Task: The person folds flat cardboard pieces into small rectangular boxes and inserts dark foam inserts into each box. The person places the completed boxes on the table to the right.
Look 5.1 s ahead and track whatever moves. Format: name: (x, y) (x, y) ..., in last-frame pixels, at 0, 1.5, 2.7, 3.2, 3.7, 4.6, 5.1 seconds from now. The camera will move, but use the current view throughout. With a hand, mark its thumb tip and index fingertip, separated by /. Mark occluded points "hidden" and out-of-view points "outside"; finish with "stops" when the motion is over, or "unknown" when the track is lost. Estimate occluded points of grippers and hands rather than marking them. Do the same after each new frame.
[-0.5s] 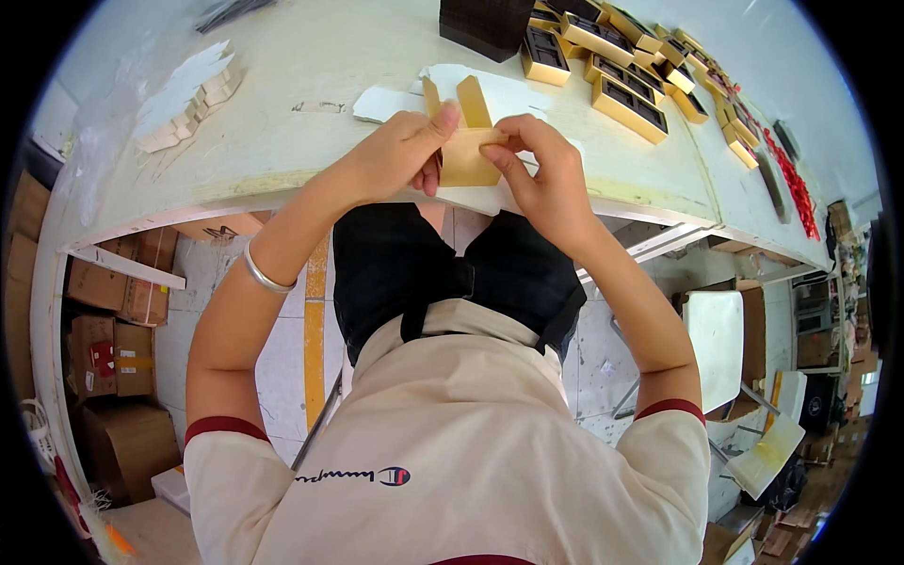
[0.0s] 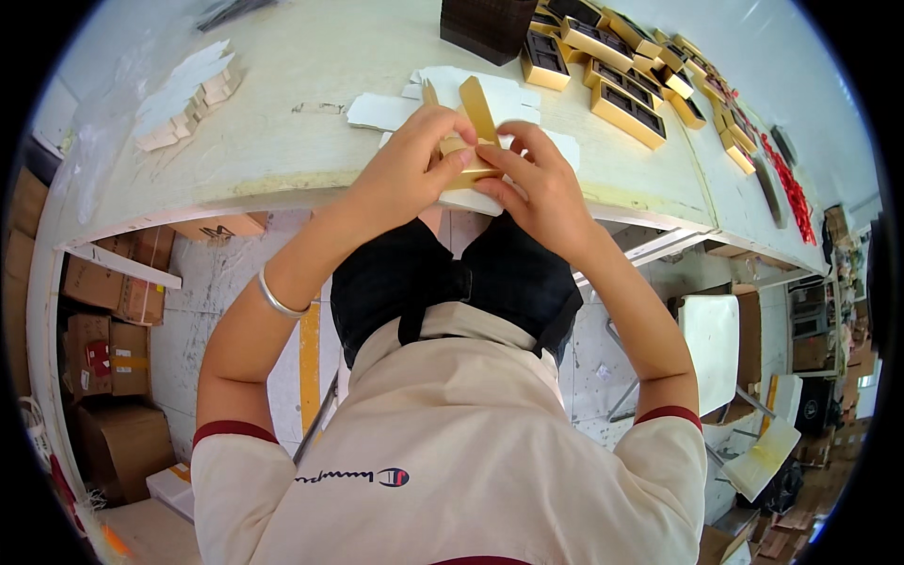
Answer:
gold cardboard box: (463, 141) (456, 161) (460, 143) (462, 140) (460, 131) (471, 140) (454, 116)
left hand: (468, 153)/(467, 137) (430, 220)/(434, 192) (462, 196)/(441, 188) (463, 151)/(460, 128) (464, 185)/(454, 175) (476, 203)/(455, 181) (405, 160)/(398, 138)
right hand: (485, 178)/(488, 160) (514, 214)/(501, 196) (487, 243)/(472, 202) (480, 176)/(490, 159) (477, 192)/(477, 184) (471, 106)/(477, 102) (467, 21)/(489, 19)

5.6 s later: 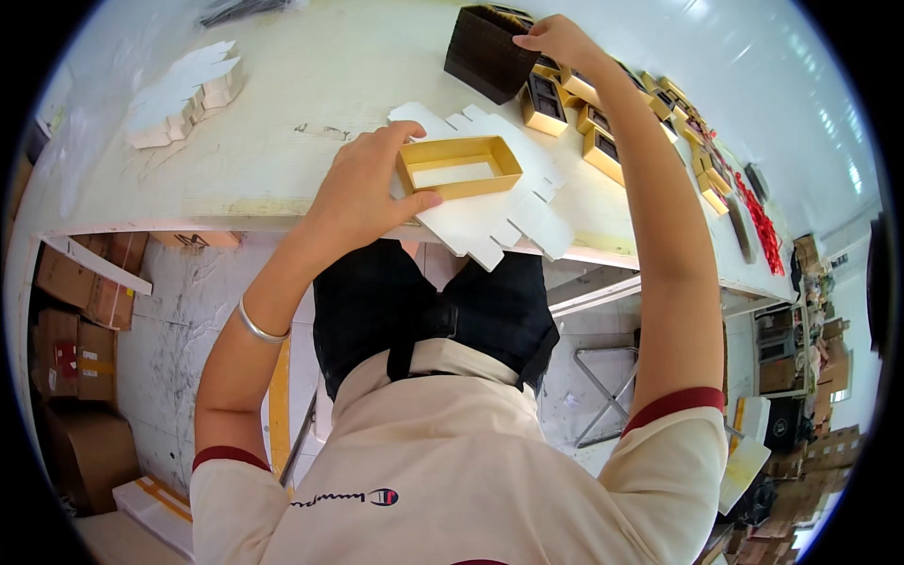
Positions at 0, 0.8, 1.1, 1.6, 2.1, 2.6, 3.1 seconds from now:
gold cardboard box: (459, 167) (467, 174) (461, 170) (471, 171) (461, 192) (458, 204) (467, 215)
dark brown tray insert: hidden hidden (492, 17) (543, 3) (524, 175) (465, 181) (473, 189)
left hand: (433, 201)/(416, 140) (431, 203)/(413, 173) (432, 197)/(407, 173) (435, 206)/(411, 174) (445, 216)/(459, 121) (440, 208)/(452, 150) (478, 204)/(461, 144)
right hand: (513, 39)/(525, 39) (511, 36)/(522, 35) (514, 32)/(520, 30) outside (555, 140)/(550, 154) (528, 213)/(509, 183) (518, 207)/(494, 186)

